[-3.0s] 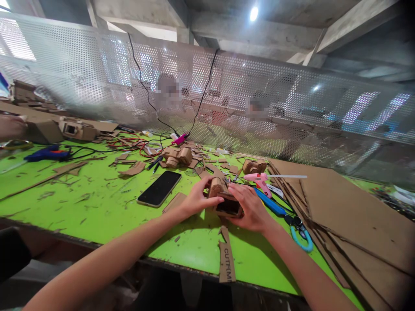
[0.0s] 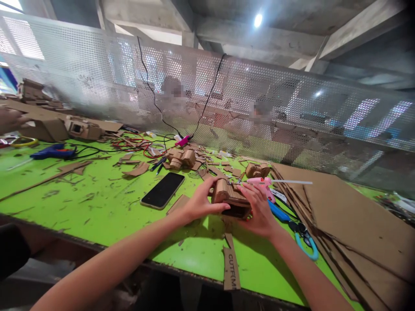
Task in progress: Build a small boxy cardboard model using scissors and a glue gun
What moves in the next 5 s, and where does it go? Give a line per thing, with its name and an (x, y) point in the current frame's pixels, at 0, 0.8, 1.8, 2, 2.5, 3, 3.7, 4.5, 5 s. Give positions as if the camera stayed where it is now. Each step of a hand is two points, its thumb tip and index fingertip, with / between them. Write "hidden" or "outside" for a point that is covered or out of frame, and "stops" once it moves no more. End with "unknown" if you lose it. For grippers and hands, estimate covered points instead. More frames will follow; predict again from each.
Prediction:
boxy cardboard camera model: (231, 198) (235, 195) (233, 192) (236, 187) (228, 185) (234, 194) (212, 165) (207, 173) (208, 170)
left hand: (229, 206)/(223, 180) (227, 205)/(221, 180) (223, 200)/(220, 176) (217, 189)/(213, 180) (227, 213)/(220, 182) (219, 202)/(221, 183) (208, 167)/(203, 165) (205, 180)/(196, 163) (211, 197)/(219, 194)
right hand: (234, 213)/(240, 189) (235, 210)/(242, 183) (239, 211)/(245, 187) (234, 208)/(248, 189) (233, 217)/(235, 194) (244, 200)/(247, 183) (247, 194)/(247, 189) (235, 208)/(232, 210) (236, 207)/(233, 208)

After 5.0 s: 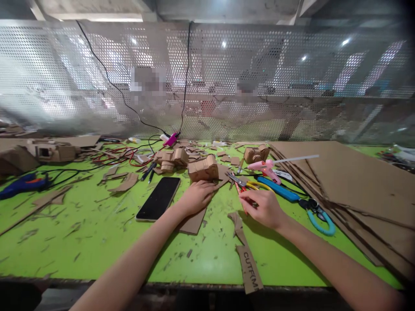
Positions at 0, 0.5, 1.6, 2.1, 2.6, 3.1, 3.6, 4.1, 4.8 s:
red and yellow scissors: (244, 185) (248, 188) (242, 193) (245, 196) (245, 197) (243, 198) (243, 200) (243, 199) (241, 197)
small cardboard strip: hidden (220, 190) (215, 161) (219, 161) (221, 162) (222, 163) (214, 173) stops
left hand: (213, 194)/(221, 189) (212, 195)/(216, 190) (212, 174)/(209, 171) (211, 174)/(209, 170) (214, 175)/(212, 174) (214, 177)/(213, 176) (212, 176)/(210, 175) (214, 177)/(213, 172) (216, 179)/(213, 177)
right hand: (242, 199)/(239, 201) (251, 195)/(257, 193) (240, 203)/(241, 193) (239, 203)/(244, 203) (240, 206)/(241, 204) (238, 205)/(245, 208) (237, 203)/(244, 210) (239, 205)/(244, 203) (235, 206)/(243, 201)

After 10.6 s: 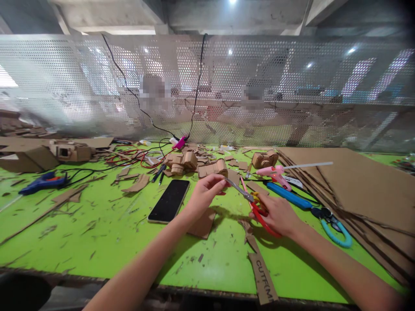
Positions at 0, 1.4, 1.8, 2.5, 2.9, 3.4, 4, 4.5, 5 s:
right hand: (250, 211)/(254, 202) (251, 208)/(256, 204) (253, 204)/(253, 193) (251, 207)/(254, 198) (250, 208)/(253, 202) (246, 212)/(252, 214) (247, 214)/(253, 216) (253, 204)/(257, 201) (253, 205)/(257, 196)

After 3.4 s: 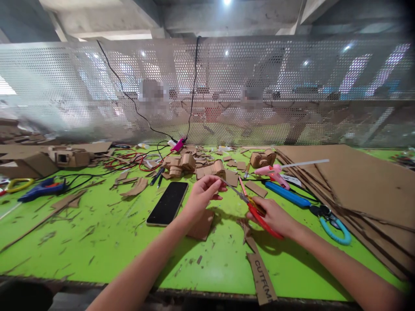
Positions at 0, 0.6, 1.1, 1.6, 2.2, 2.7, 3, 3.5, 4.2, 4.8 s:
red and yellow scissors: (252, 206) (252, 206) (258, 197) (253, 198) (253, 198) (254, 199) (253, 201) (253, 204) (254, 202) (252, 199)
right hand: (244, 212)/(250, 214) (245, 214)/(252, 216) (251, 204)/(256, 200) (251, 205)/(255, 196) (252, 204)/(258, 196) (249, 206)/(252, 196) (249, 208)/(253, 202) (247, 211)/(250, 204) (249, 208)/(251, 196) (250, 206)/(254, 195)

